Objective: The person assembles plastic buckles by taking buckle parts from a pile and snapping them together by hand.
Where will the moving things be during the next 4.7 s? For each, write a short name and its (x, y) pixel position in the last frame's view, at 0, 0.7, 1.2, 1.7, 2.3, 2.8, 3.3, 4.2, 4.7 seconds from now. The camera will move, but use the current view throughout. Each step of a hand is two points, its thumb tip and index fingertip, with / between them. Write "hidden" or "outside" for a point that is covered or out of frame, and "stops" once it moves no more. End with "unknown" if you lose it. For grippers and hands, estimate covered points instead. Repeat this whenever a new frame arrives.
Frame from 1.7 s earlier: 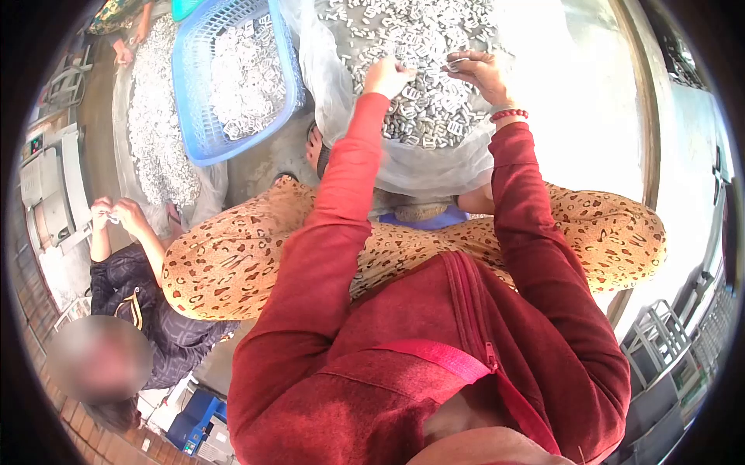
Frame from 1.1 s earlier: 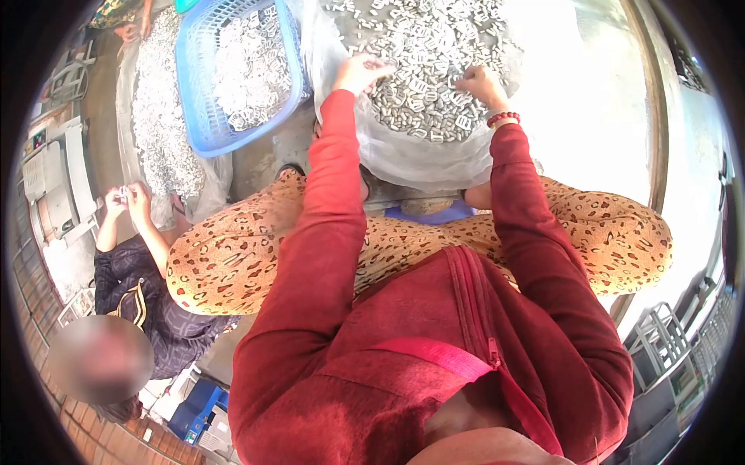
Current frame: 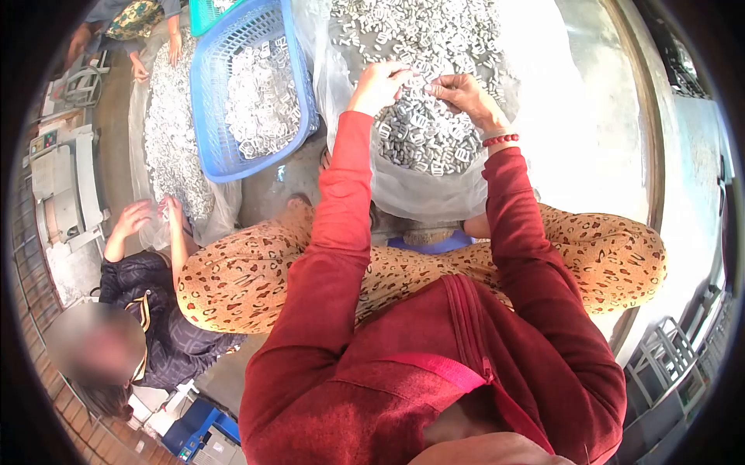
handful of silver buckles: (452, 95) (460, 88) (457, 91) (443, 81) (445, 81) (465, 85) (439, 80) (389, 73) hidden
handful of silver buckles: hidden (403, 70) (425, 59) (412, 46) (411, 57) (405, 76) (445, 78) hidden hidden
left hand: (410, 74)/(414, 74) (426, 73)/(420, 67) (427, 59)/(433, 58) (407, 43)/(417, 38) (402, 56)/(413, 51) (411, 59)/(421, 61) (458, 83)/(457, 79) (390, 61)/(404, 55) (341, 67)/(345, 63)
right hand: (427, 88)/(432, 94) (447, 69)/(444, 72) (445, 74)/(441, 76) (440, 62)/(431, 67) (431, 58)/(430, 65) (459, 63)/(455, 70) (488, 85)/(487, 90) (399, 65)/(396, 50) (432, 104)/(435, 95)

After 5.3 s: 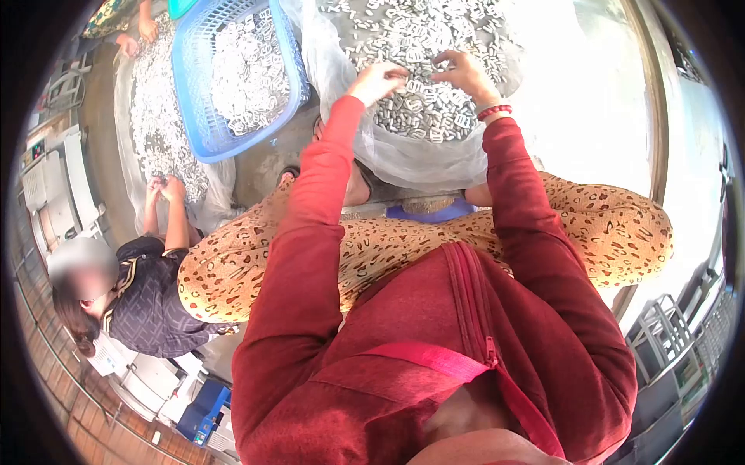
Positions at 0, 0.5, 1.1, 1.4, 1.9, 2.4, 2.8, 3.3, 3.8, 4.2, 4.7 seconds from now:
handful of silver buckles: hidden (391, 66) (376, 83) (369, 92) (374, 89) (379, 87) (383, 85) (385, 87) (381, 84) (378, 82) hidden
handful of silver buckles: hidden (469, 64) (473, 62) (433, 87) (480, 57) hidden hidden hidden (463, 83) hidden hidden
left hand: (405, 83)/(408, 76) (392, 57)/(399, 53) (378, 116)/(361, 113) (375, 82)/(380, 76) (382, 63)/(381, 75) (396, 106)/(388, 98) (393, 77)/(390, 78) (391, 75)/(391, 79) (412, 108)/(396, 102) (372, 64)/(385, 60) (236, 33)/(253, 17)
right hand: (434, 78)/(436, 65) (461, 50)/(458, 59) (471, 43)/(461, 48) (428, 96)/(428, 80) (486, 40)/(475, 54) (445, 97)/(461, 97) (438, 94)/(447, 82) (431, 108)/(436, 96) (455, 64)/(455, 69) (444, 62)/(446, 62) (415, 24)/(413, 14)

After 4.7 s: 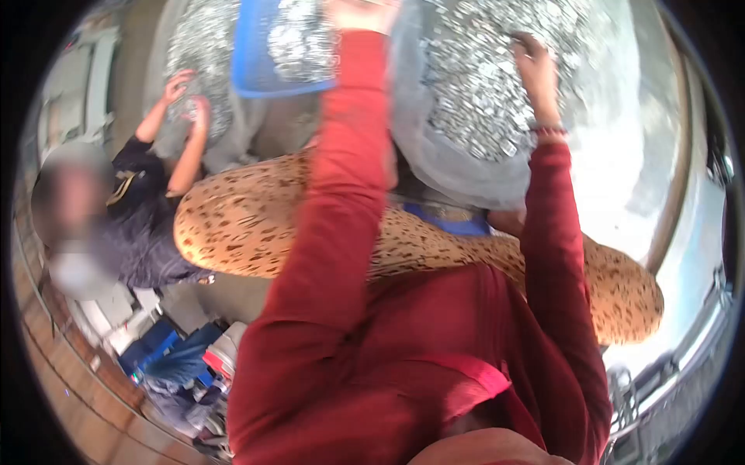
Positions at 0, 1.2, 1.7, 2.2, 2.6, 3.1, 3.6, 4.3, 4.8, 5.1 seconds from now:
handful of silver buckles: hidden hidden (528, 120) (507, 131) (512, 134) (518, 138) (569, 136) (541, 88) (527, 90) hidden
left hand: outside (498, 112)/(495, 100) (485, 107)/(470, 109) (455, 140)/(452, 134) (482, 89)/(479, 89) (500, 75)/(496, 68) (543, 88)/(544, 88) (486, 69)/(452, 63) (469, 73)/(459, 69) (474, 57)/(468, 60)
right hand: (514, 45)/(514, 36) (512, 139)/(528, 135) (532, 110)/(526, 110) (498, 135)/(497, 132) (481, 153)/(477, 140) (519, 126)/(513, 130) (575, 121)/(573, 117) (532, 80)/(543, 78) (520, 80)/(521, 89) (512, 50)/(505, 45)

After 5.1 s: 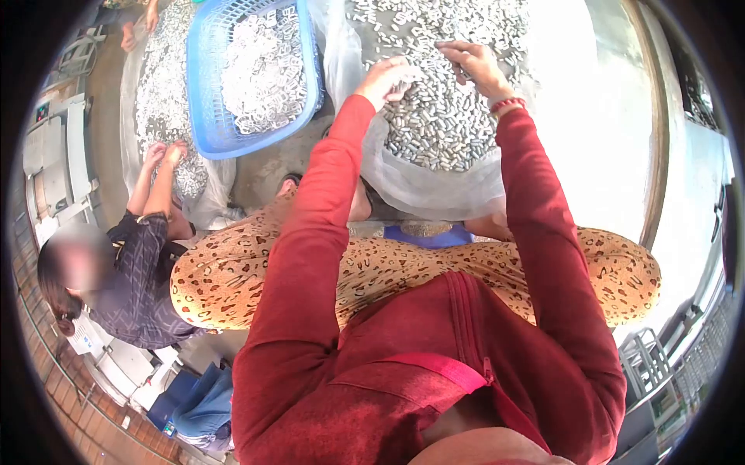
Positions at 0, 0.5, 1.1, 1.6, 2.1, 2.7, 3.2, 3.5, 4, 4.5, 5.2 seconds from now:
handful of silver buckles: hidden hidden hidden (485, 82) (419, 88) (225, 53) hidden hidden hidden hidden hidden
handful of silver buckles: hidden hidden hidden hidden hidden hidden hidden hidden (416, 73) (398, 85) (401, 73)
handful of silver buckles: hidden hidden hidden hidden hidden hidden hidden hidden hidden (444, 109) (465, 92)
left hand: (412, 72)/(407, 76) (412, 29)/(415, 34) (426, 65)/(423, 55) (419, 70)/(417, 65) (395, 66)/(424, 70) (195, 51)/(206, 39) (407, 28)/(415, 2) (439, 61)/(444, 38) (422, 80)/(416, 72) (406, 79)/(408, 82) (398, 73)/(392, 68)
right hand: (447, 54)/(440, 50) (451, 92)/(452, 87) (473, 76)/(476, 67) (479, 65)/(471, 67) (419, 59)/(414, 69) (490, 27)/(481, 20) (468, 46)/(462, 2) (462, 67)/(449, 40) (450, 85)/(443, 72) (446, 111)/(439, 93) (464, 81)/(453, 76)

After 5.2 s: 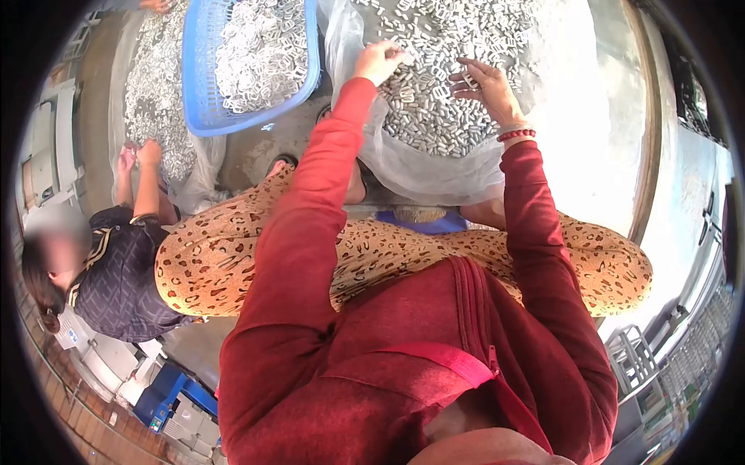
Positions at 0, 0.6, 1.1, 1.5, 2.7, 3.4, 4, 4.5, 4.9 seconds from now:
handful of silver buckles: (405, 57) (402, 60) (399, 63) (397, 65) (409, 66) (399, 48) (257, 12) hidden hidden
handful of silver buckles: (470, 79) (472, 64) (451, 93) (455, 89) (503, 64) hidden hidden hidden hidden
left hand: (402, 56)/(396, 51) (414, 89)/(396, 85) (403, 56)/(387, 51) (403, 44)/(408, 43) (416, 61)/(417, 56) (399, 36)/(410, 38) (229, 6)/outside (429, 0)/outside outside
right hand: (470, 68)/(459, 62) (471, 60)/(474, 58) (443, 98)/(446, 92) (440, 92)/(448, 85) (503, 43)/(493, 41) (481, 42)/(474, 41) (473, 31)/(462, 17) (577, 43)/(578, 30) outside

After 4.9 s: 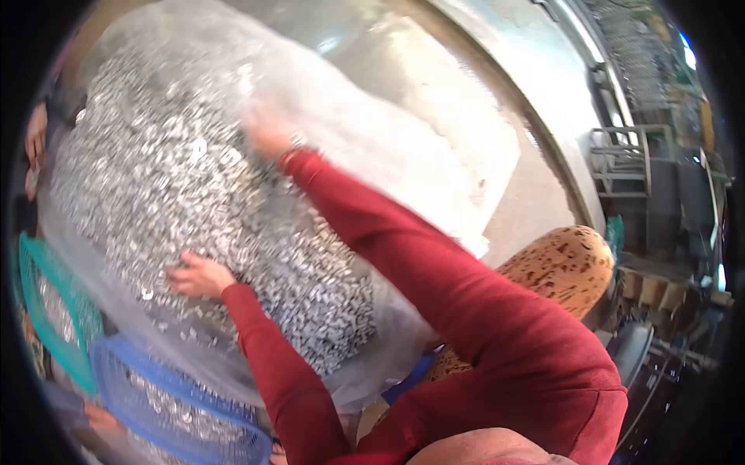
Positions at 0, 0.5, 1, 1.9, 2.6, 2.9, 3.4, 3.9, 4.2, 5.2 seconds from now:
handful of silver buckles: hidden hidden hidden hidden (260, 378) (265, 393) (267, 334) (266, 378) hidden hidden
handful of silver buckles: hidden hidden hidden hidden (312, 347) (318, 342) (325, 335) (331, 328) (334, 325) (358, 337)
left hand: (184, 253)/(167, 268) (236, 279)/(229, 269) (274, 329)/(256, 329) (274, 334)/(257, 336) (248, 378)/(240, 368) (257, 391)/(256, 380) (282, 331)/(271, 330) (252, 375)/(254, 372) (289, 331)/(274, 335) (314, 360)/(310, 350)
right hand: (243, 121)/(246, 109) (265, 273)/(267, 257) (307, 341)/(289, 328) (302, 329)/(292, 315) (305, 341)/(291, 340) (310, 336)/(306, 339) (310, 339)/(304, 326) (310, 341)/(303, 335) (319, 327)/(311, 326) (344, 348)/(331, 340)

